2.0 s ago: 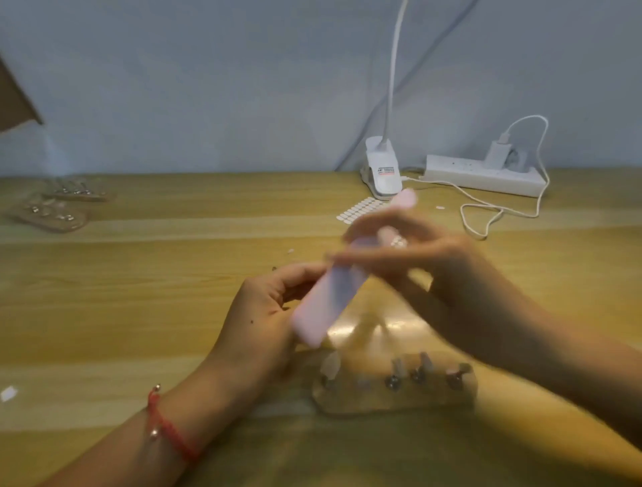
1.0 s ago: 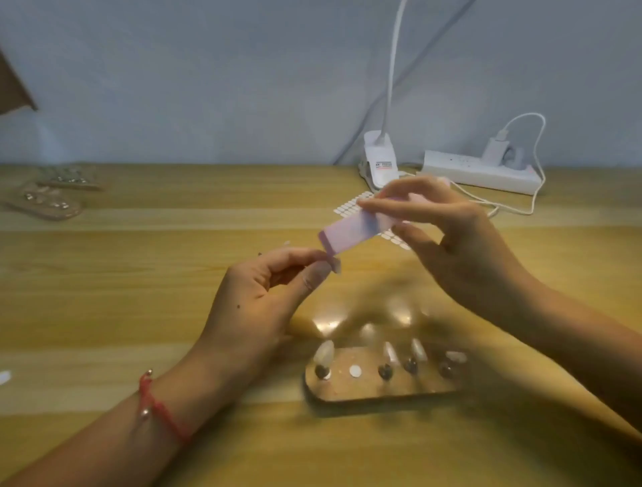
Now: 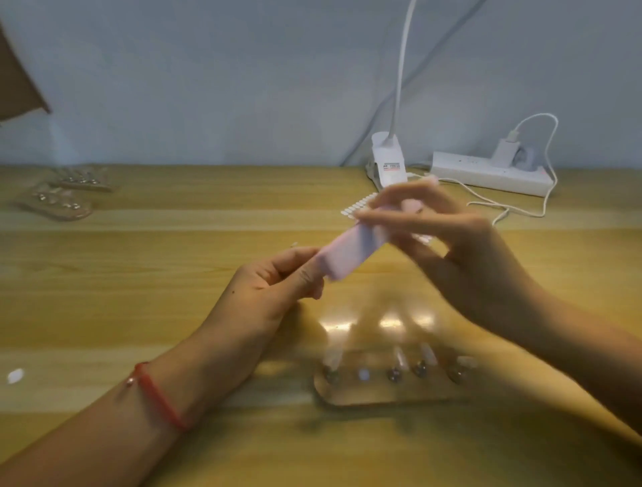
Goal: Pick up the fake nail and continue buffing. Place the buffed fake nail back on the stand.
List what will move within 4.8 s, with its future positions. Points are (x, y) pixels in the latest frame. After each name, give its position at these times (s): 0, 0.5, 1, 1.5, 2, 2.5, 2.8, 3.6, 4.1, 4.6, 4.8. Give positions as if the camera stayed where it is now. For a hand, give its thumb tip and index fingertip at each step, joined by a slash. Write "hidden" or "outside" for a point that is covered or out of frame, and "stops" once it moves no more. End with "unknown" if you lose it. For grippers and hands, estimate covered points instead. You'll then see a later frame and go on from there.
pink nail buffer: (381, 225) (353, 252) (381, 230) (416, 214) (419, 213) (418, 213) (419, 213) (374, 243) (404, 217) (406, 211) (368, 241)
fake nail on metal holder: hidden hidden (324, 242) (336, 251) (336, 251) (340, 252) (333, 255) (338, 255) (343, 256) (339, 252) (338, 251)
left hand: (346, 269)/(352, 268) (360, 281)/(350, 277) (319, 250)/(342, 250) (322, 266)/(321, 242) (331, 256)/(348, 227) (350, 244)/(305, 255) (336, 244)/(325, 251) (334, 257)/(344, 251) (341, 256)/(349, 252) (337, 257)/(349, 256) (342, 267)/(354, 254)
right hand: (393, 233)/(362, 204) (375, 252)/(338, 233) (393, 238)/(362, 216) (421, 228)/(409, 193) (422, 226)/(415, 187) (419, 227)/(413, 188) (420, 227)/(414, 188) (393, 248)/(355, 233) (412, 225)/(391, 194) (414, 219)/(396, 189) (389, 242)/(359, 223)

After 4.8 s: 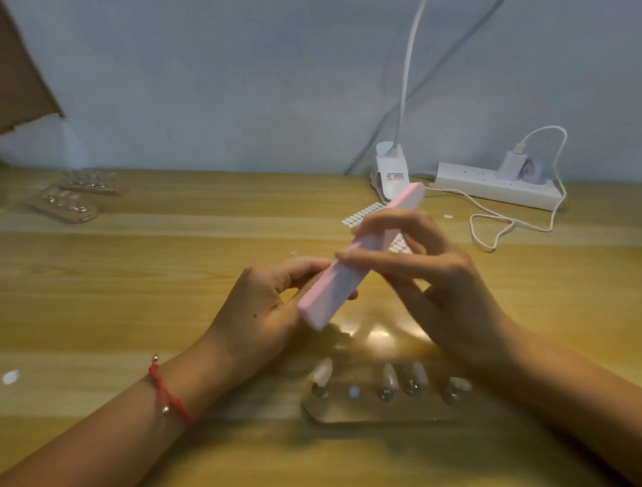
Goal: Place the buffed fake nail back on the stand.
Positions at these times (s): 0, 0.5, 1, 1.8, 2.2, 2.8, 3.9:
pink nail buffer: (364, 254) (423, 221) (412, 227) (409, 231) stops
fake nail on metal holder: (333, 263) (329, 261) (348, 340) (357, 376) (356, 379) (353, 386) (353, 386)
left hand: (336, 280)/(350, 266) (333, 270)/(344, 264) (374, 365)/(356, 320) (388, 413)/(371, 335) (382, 409)/(375, 343) (349, 417)/(358, 333) (401, 434)/(386, 332)
right hand: (386, 255)/(354, 236) (440, 230)/(422, 197) (427, 236)/(409, 203) (425, 240)/(405, 208) (425, 241)/(406, 209) (423, 243)/(403, 211) (421, 245)/(401, 213)

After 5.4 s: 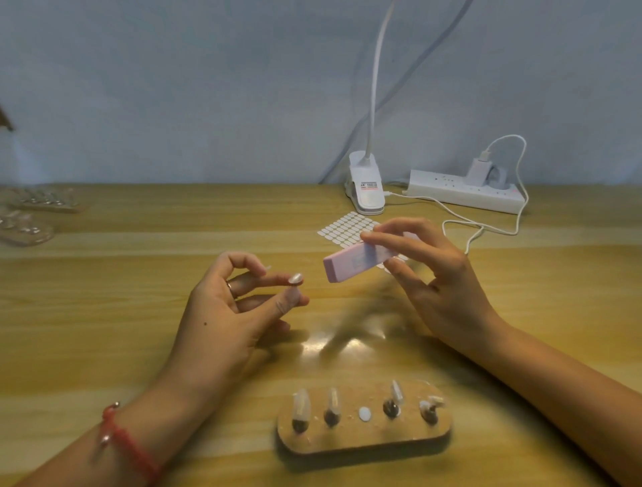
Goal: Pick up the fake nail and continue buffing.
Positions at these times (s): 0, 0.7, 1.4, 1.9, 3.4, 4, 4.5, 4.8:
pink nail buffer: (375, 253) (371, 260) (354, 275) (356, 271) (330, 287) (364, 243) (335, 277) (339, 267)
left hand: (297, 295)/(263, 271) (297, 305)/(269, 273) (304, 305)/(278, 269) (313, 303)/(279, 279) (318, 314)/(291, 296) (314, 298)/(281, 290) stops
right hand: (387, 258)/(366, 231) (385, 264)/(359, 238) (372, 278)/(342, 257) (374, 276)/(339, 254) (352, 284)/(313, 265) (375, 250)/(334, 255) (353, 280)/(316, 289) (358, 272)/(314, 280)

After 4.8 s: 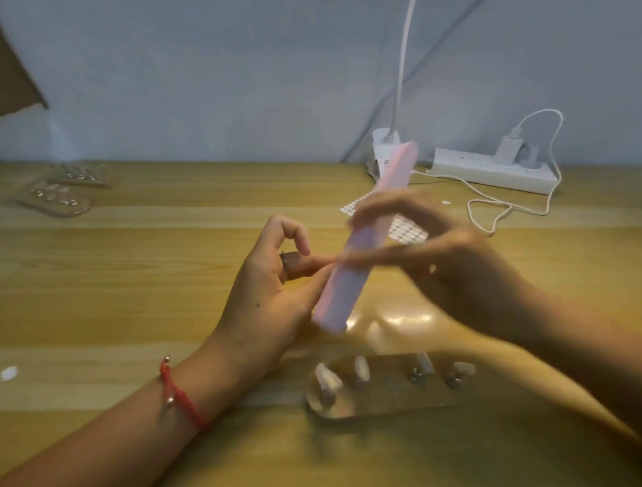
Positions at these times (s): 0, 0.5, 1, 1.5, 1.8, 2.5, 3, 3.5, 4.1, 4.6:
pink nail buffer: (367, 237) (426, 209) (383, 234) (362, 260) (368, 249) (384, 222) (382, 237) (407, 208) (380, 245) (419, 280)
left hand: (347, 267)/(309, 252) (343, 256)/(300, 238) (324, 253)/(287, 233) (349, 271)/(293, 247) (338, 262)/(281, 238) (330, 259)/(290, 240) (333, 266)/(300, 246) (337, 265)/(301, 247) (334, 267)/(302, 251) (332, 259)/(298, 248)
right hand: (385, 243)/(343, 249) (438, 185)/(418, 154) (380, 251)/(354, 214) (365, 272)/(334, 240) (366, 267)/(338, 236) (394, 238)/(352, 216) (387, 253)/(349, 247) (410, 223)/(373, 222) (394, 251)/(355, 250) (419, 234)/(385, 225)

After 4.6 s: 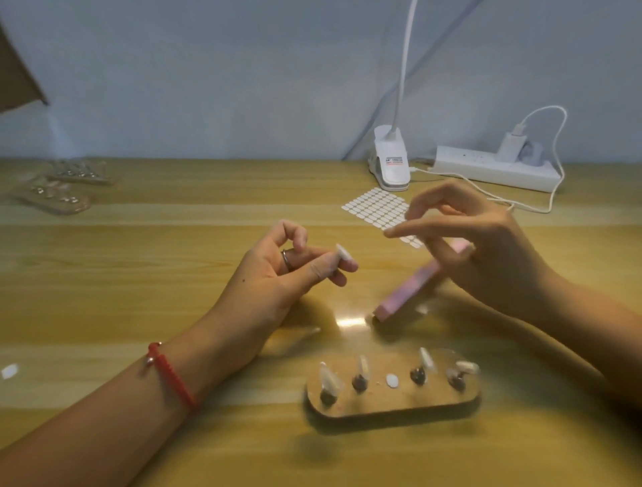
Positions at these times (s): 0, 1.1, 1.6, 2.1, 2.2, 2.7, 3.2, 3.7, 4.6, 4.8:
pink nail buffer: (421, 278) (418, 226) (397, 244) (385, 275) (405, 248) (392, 256) (437, 204) (393, 205) (414, 193) (386, 219)
fake nail on metal holder: (343, 256) (328, 249) (336, 255) (342, 261) (343, 262) (339, 259) (336, 256) (339, 261) (343, 270) (335, 256)
left hand: (334, 257)/(299, 246) (319, 253)/(295, 243) (330, 256)/(306, 246) (342, 270)/(316, 253) (339, 263)/(316, 251) (341, 264)/(315, 253) (331, 253)/(312, 247) (334, 258)/(306, 238) (338, 261)/(306, 243) (329, 248)/(298, 237)
right hand: (421, 232)/(387, 223) (410, 246)/(398, 204) (388, 259)/(353, 203) (360, 284)/(325, 253) (376, 257)/(347, 227) (368, 266)/(339, 235) (422, 212)/(407, 178) (379, 251)/(349, 241) (409, 223)/(375, 207) (387, 239)/(346, 241)

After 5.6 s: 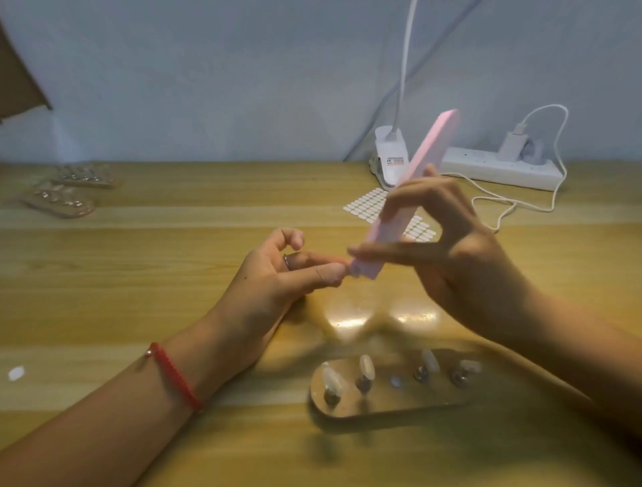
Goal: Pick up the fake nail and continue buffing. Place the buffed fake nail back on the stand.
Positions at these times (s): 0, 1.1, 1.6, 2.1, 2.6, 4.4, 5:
pink nail buffer: (406, 195) (395, 215) (396, 212) (393, 206) (410, 200) (429, 268) (429, 268)
fake nail on metal holder: (352, 270) hidden (348, 277) (351, 270) (354, 263) (401, 384) (400, 376)
left hand: (349, 284)/(300, 240) (340, 257)/(299, 256) (342, 285)/(309, 260) (340, 272)/(300, 248) (344, 273)/(298, 252) (327, 249)/(312, 240) (324, 255)/(309, 243)
right hand: (399, 228)/(360, 228) (398, 238)/(354, 238) (398, 237)/(357, 240) (389, 243)/(349, 243) (414, 227)/(370, 219) (391, 416)/(335, 341) (423, 379)/(382, 329)

